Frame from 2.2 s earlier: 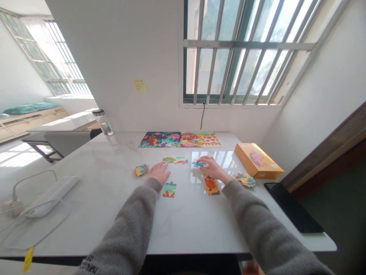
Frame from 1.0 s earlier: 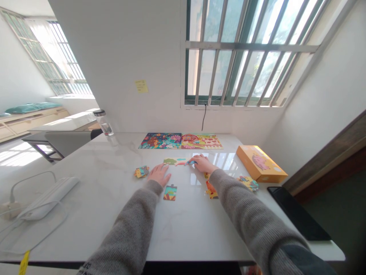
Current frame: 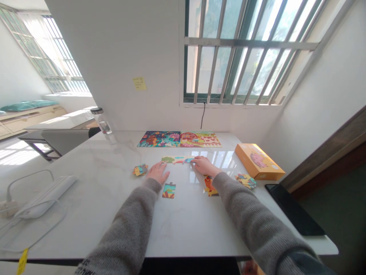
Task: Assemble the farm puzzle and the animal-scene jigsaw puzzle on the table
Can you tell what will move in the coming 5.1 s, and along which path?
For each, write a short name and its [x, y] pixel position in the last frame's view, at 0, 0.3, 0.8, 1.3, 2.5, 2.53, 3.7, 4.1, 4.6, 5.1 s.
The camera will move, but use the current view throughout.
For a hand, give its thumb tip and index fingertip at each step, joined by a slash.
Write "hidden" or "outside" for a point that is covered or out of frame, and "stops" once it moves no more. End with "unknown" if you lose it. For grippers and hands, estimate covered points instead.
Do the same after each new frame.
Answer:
grey, teal and yellow puzzle piece: [140, 170] [140, 170] [140, 170] [140, 170] [141, 170] [141, 170] [187, 178] [188, 177] [187, 179] [188, 181]
left hand: [167, 172]/[166, 164] [167, 172]/[165, 165] [167, 172]/[165, 165] [168, 174]/[167, 166] [139, 175]/[139, 171] [139, 175]/[139, 170] [180, 179]/[184, 178] [183, 185]/[184, 174] [185, 186]/[182, 180] [174, 186]/[175, 176]
right hand: [196, 165]/[191, 162] [189, 166]/[184, 162] [189, 170]/[184, 167] [192, 190]/[186, 184] [193, 191]/[186, 183] [193, 191]/[186, 183] [193, 178]/[189, 174] [193, 177]/[191, 176] [195, 183]/[190, 173] [191, 187]/[187, 175]

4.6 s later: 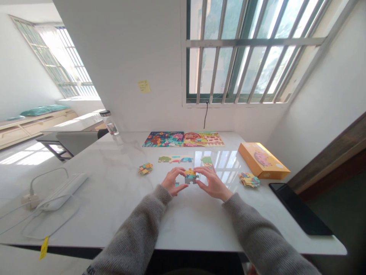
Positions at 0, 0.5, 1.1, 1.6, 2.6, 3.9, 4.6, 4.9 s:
teal and orange corner puzzle piece: [173, 188] [173, 188] [173, 189] [173, 189] [172, 189] [158, 191] stops
grey, teal and yellow puzzle piece: [190, 176] [191, 178] [176, 177] [176, 178] [174, 178] [161, 179] hidden hidden
yellow and orange puzzle piece: [146, 168] [146, 168] [146, 168] [146, 168] [146, 168] [146, 169] [172, 184] [172, 182]
left hand: [188, 184]/[185, 178] [178, 184]/[179, 174] [171, 192]/[172, 178] [171, 189]/[172, 181] [171, 189]/[172, 181] [144, 174]/[144, 167] [168, 189]/[172, 183] [166, 186]/[170, 182]
right hand: [198, 180]/[193, 171] [194, 185]/[190, 173] [178, 182]/[173, 176] [177, 182]/[174, 179] [178, 188]/[172, 180] [161, 196]/[158, 187] [178, 178]/[174, 173] [178, 180]/[173, 174]

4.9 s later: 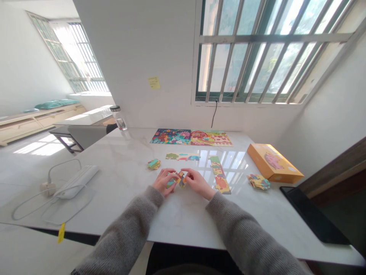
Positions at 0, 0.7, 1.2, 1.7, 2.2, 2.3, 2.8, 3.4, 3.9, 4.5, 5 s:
teal and orange corner puzzle piece: [170, 185] [170, 185] [170, 185] [169, 189] [175, 198] [175, 198] [175, 198] [174, 197] [169, 197] [161, 191] [163, 188]
grey, teal and yellow puzzle piece: hidden hidden hidden [171, 177] [180, 187] [179, 187] [179, 187] [179, 186] [173, 186] [165, 180] [166, 177]
yellow and orange puzzle piece: [181, 179] [178, 177] [179, 180] [185, 173] [185, 174] [184, 174] [185, 175] [186, 174] [177, 173] [168, 170] [168, 167]
left hand: [175, 182]/[178, 179] [174, 184]/[176, 174] [175, 187]/[175, 180] [167, 181]/[170, 174] [178, 192]/[180, 184] [178, 192]/[180, 184] [178, 192]/[181, 185] [178, 193]/[182, 180] [168, 203]/[173, 182] [164, 196]/[164, 180] [165, 194]/[165, 178]
right hand: [186, 178]/[181, 171] [183, 180]/[180, 170] [183, 187]/[179, 178] [188, 178]/[184, 172] [187, 177]/[185, 173] [187, 177]/[185, 174] [190, 179]/[186, 175] [183, 194]/[180, 182] [173, 204]/[172, 179] [165, 187]/[165, 172] [172, 164]/[171, 163]

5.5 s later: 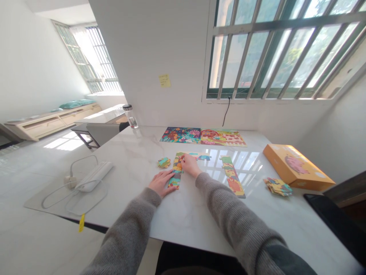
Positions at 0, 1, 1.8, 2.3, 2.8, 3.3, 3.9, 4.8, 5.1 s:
green and teal puzzle piece: [164, 162] [164, 162] [164, 162] [164, 162] [164, 162] [164, 162] [165, 163] [194, 182] [194, 184]
left hand: [176, 187]/[176, 174] [175, 185]/[175, 174] [187, 179]/[184, 165] [187, 176]/[184, 164] [175, 171]/[177, 164] [162, 168]/[162, 162] [162, 168]/[162, 163] [188, 187]/[189, 181] [185, 185]/[187, 178]
right hand: [183, 160]/[181, 159] [179, 164]/[178, 157] [189, 161]/[183, 155] [186, 163]/[180, 158] [187, 163]/[183, 158] [192, 189]/[185, 184] [196, 197]/[188, 183] [196, 188]/[193, 170] [197, 190]/[192, 178]

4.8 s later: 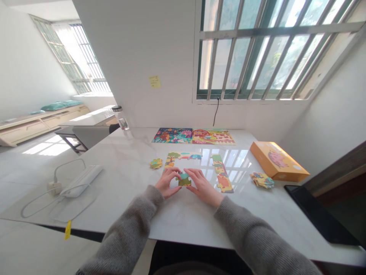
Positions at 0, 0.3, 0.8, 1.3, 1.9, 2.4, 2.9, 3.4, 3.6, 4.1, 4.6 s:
green and teal puzzle piece: [184, 180] [184, 182] [185, 184] [175, 182] stops
green and yellow puzzle piece: [156, 163] [156, 163] [156, 163] [156, 163] [156, 163] [156, 163] [157, 164] [169, 175] [181, 181] [190, 183] [185, 182]
left hand: [180, 185]/[180, 180] [177, 184]/[179, 177] [163, 180]/[169, 180] [163, 183]/[169, 182] [168, 185]/[169, 182] [156, 171]/[156, 164] [155, 169]/[155, 165] [168, 179]/[168, 172] [177, 187]/[177, 180] [176, 184]/[181, 179] [174, 183]/[177, 182]
right hand: [188, 186]/[184, 168] [188, 188]/[183, 177] [189, 190]/[185, 184] [179, 187]/[174, 178] [177, 187]/[173, 181] [185, 190]/[179, 180] [191, 190]/[185, 182] [192, 188]/[186, 176] [191, 190]/[187, 174] [192, 189]/[188, 180] [189, 188]/[185, 182]

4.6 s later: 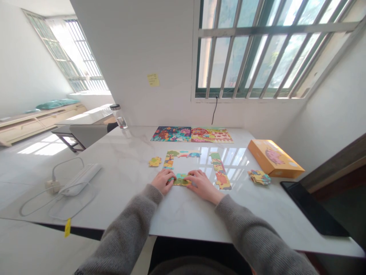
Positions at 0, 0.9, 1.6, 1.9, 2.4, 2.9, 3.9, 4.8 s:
mostly yellow puzzle piece: [155, 162] [155, 162] [155, 162] [155, 163] [167, 163] [202, 172] [197, 180] [196, 181]
left hand: [173, 180]/[176, 180] [177, 185]/[180, 181] [153, 168]/[155, 163] [153, 168]/[154, 164] [163, 170]/[162, 162] [195, 179]/[197, 169] [182, 177]/[186, 181] [184, 179]/[190, 180]
right hand: [188, 186]/[184, 180] [188, 185]/[182, 183] [192, 188]/[185, 177] [193, 187]/[186, 177] [195, 183]/[188, 177] [206, 179]/[204, 167] [199, 187]/[196, 181] [199, 186]/[196, 181]

